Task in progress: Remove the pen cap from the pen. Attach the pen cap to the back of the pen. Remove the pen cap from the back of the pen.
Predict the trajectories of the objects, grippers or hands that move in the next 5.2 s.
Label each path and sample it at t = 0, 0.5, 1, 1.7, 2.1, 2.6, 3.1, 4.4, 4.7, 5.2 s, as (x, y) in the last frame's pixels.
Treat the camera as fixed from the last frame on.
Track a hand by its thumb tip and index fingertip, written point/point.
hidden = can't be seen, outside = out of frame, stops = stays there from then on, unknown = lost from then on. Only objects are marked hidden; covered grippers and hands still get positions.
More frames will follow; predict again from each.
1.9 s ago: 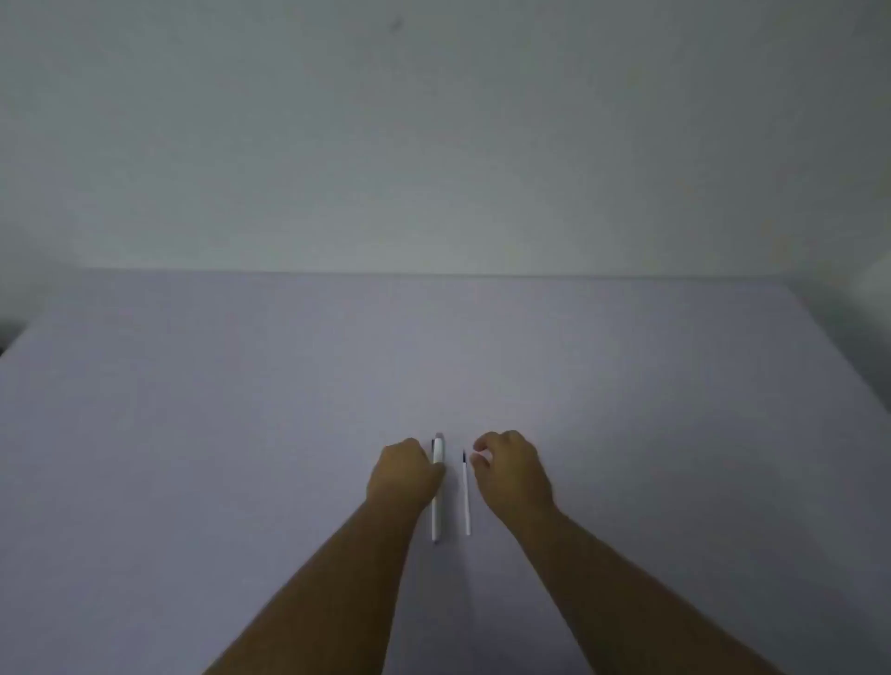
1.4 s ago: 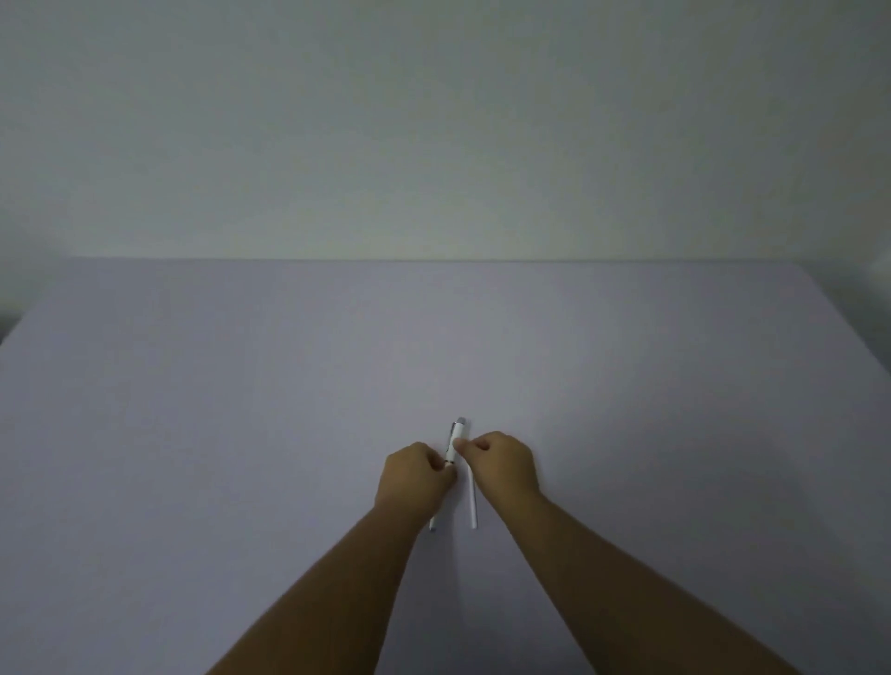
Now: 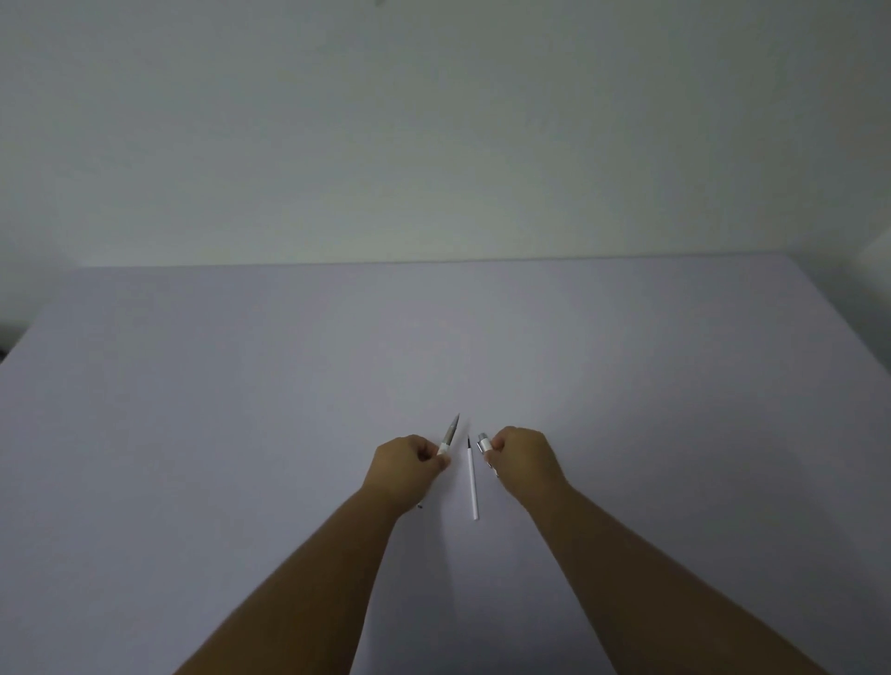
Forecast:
white pen barrel: (441, 454) (450, 453) (451, 444) (455, 446) (454, 446) (458, 445) (456, 442) (446, 455) (444, 461) (443, 462)
white pen cap with clip: (486, 447) (495, 470) stops
silver pen tip section: (451, 430) (460, 439) (464, 430) (469, 433) (473, 427) (477, 428) (475, 424) (501, 412) (499, 430) (495, 458)
left hand: (446, 449)/(439, 462) (451, 451)/(445, 461) (449, 441)/(446, 455) stops
right hand: (488, 442)/(494, 460) (459, 416)/(474, 442) (459, 415)/(468, 435) (462, 424)/(467, 430) (463, 424)/(463, 423) (466, 425)/(467, 427) (462, 417)/(469, 431) (499, 412)/(501, 410) (490, 465)/(496, 468) (491, 471)/(493, 469)

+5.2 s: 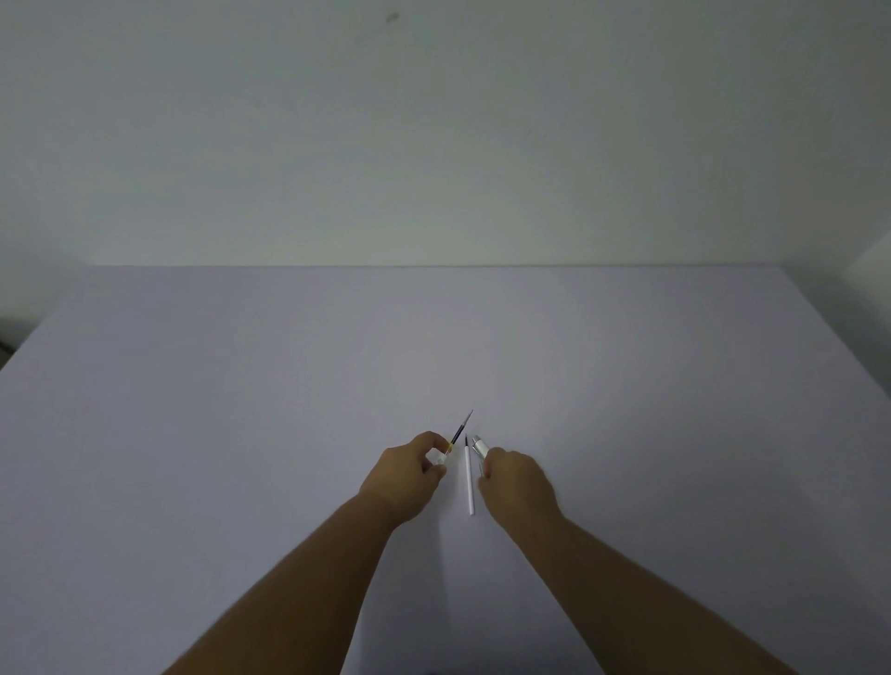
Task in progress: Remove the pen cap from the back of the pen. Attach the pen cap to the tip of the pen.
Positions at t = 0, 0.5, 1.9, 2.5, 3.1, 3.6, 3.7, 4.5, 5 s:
silver pen tip section: (491, 454) (488, 481) (488, 481) (488, 481) (488, 481) (488, 481) (488, 481) (486, 400) (471, 418)
white ink refill: (469, 476) (469, 476) (469, 476) (451, 456) (467, 416) (458, 432) (458, 431) (452, 436) (455, 441)
clear refill with dark ink: (458, 431) (477, 429) hidden hidden hidden hidden hidden hidden hidden
left hand: (440, 459)/(446, 448) (454, 456)/(460, 446) (439, 459)/(434, 456) (430, 461)/(424, 459) (436, 463)/(431, 460) (450, 453)/(444, 452) (448, 454)/(443, 452) (441, 457)/(450, 435) (449, 455)/(454, 434)
right hand: (488, 468)/(490, 466) (471, 431)/(470, 435) (487, 438)/(490, 451) (456, 452)/(466, 457) (477, 403)/(473, 413) (456, 435)/(458, 445) (464, 429)/(465, 445) (490, 394)/(486, 402) (470, 412)/(473, 414)

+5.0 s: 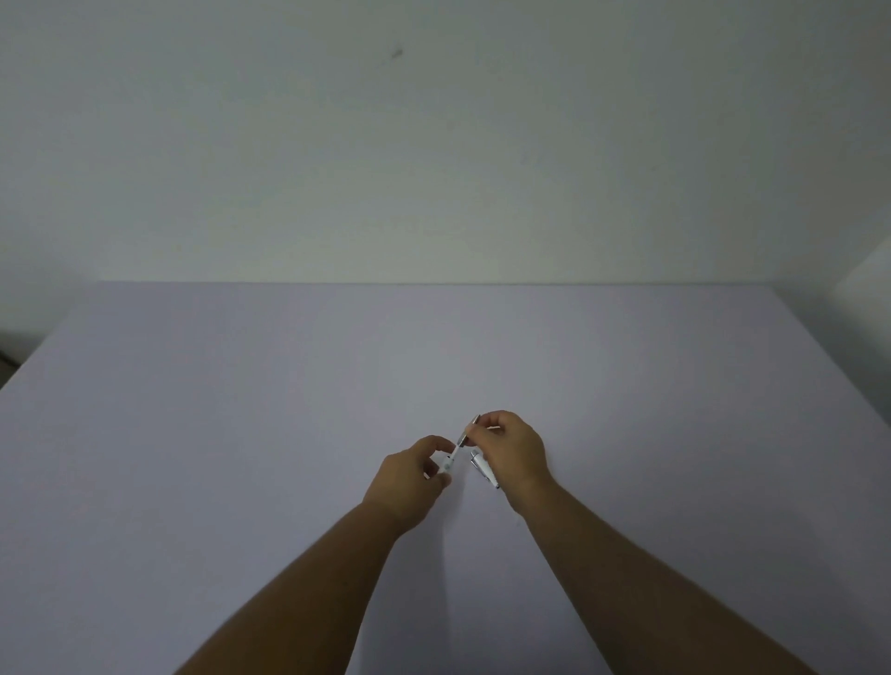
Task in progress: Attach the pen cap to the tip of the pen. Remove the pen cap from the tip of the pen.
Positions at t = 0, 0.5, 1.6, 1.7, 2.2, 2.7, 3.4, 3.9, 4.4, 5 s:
white pen barrel: (445, 468) (446, 459) (459, 449) (464, 449) (465, 447) (466, 444) (462, 439) (447, 456) (436, 467) (449, 478)
white pen cap with clip: (484, 469) (484, 469) (484, 469) (484, 469) (484, 469) (484, 469) (484, 469) (484, 469) (474, 439) (465, 425)
silver pen tip section: (469, 431) (462, 439) (472, 431) (479, 431) (479, 429) (481, 427) (476, 421) (457, 433) (446, 441) hidden
left hand: (448, 468)/(453, 448) (448, 463)/(443, 461) (458, 454)/(453, 452) (461, 453)/(458, 453) (465, 451)/(459, 449) (467, 448)/(461, 446) (462, 438)/(455, 437) (450, 463)/(444, 460) (442, 471)/(436, 471) (460, 468)/(453, 466)
right hand: (469, 426)/(472, 427) (453, 430)/(461, 444) (464, 422)/(465, 435) (462, 420)/(481, 444) (469, 417)/(472, 431) (471, 411)/(475, 424) (469, 411)/(469, 419) (490, 431)/(490, 443) (474, 428)/(472, 441) (465, 419)/(464, 416)

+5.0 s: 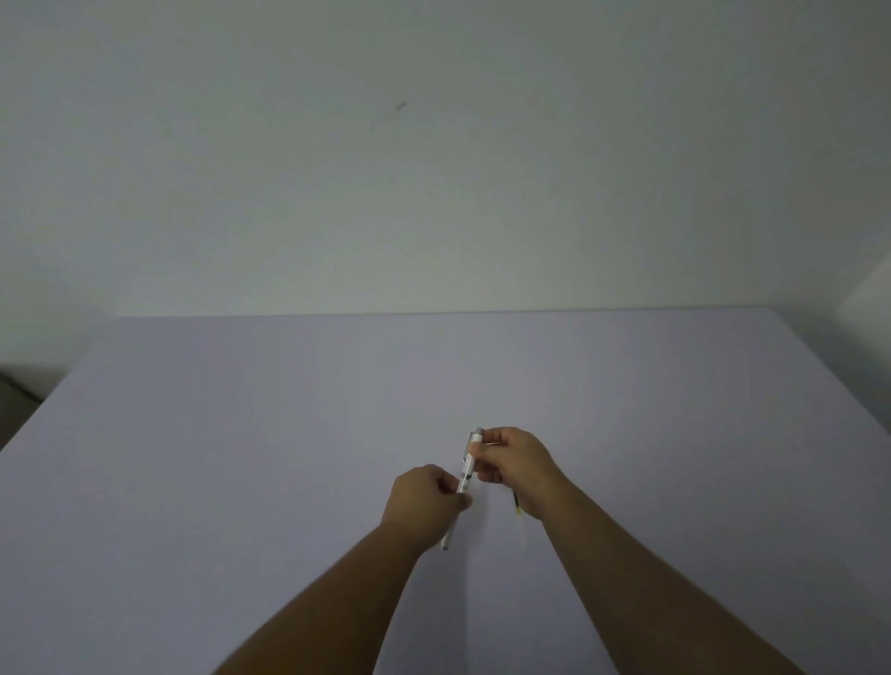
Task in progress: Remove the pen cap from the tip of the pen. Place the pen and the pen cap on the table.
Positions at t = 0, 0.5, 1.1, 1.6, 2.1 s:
white pen barrel: (457, 507) (457, 526) (456, 534) stops
white pen cap with clip: (472, 452) (466, 472) (456, 480) stops
clear refill with dark ink: (518, 511) (507, 505) (497, 500) stops
left hand: (467, 496)/(460, 494) (466, 513)/(460, 507) (465, 514)/(454, 515) (468, 514)/(453, 515) (464, 514)/(447, 521)
right hand: (471, 447)/(470, 444) (500, 460)/(494, 460) (502, 503)/(507, 505) (487, 501)/(496, 507) (490, 501)/(497, 509)

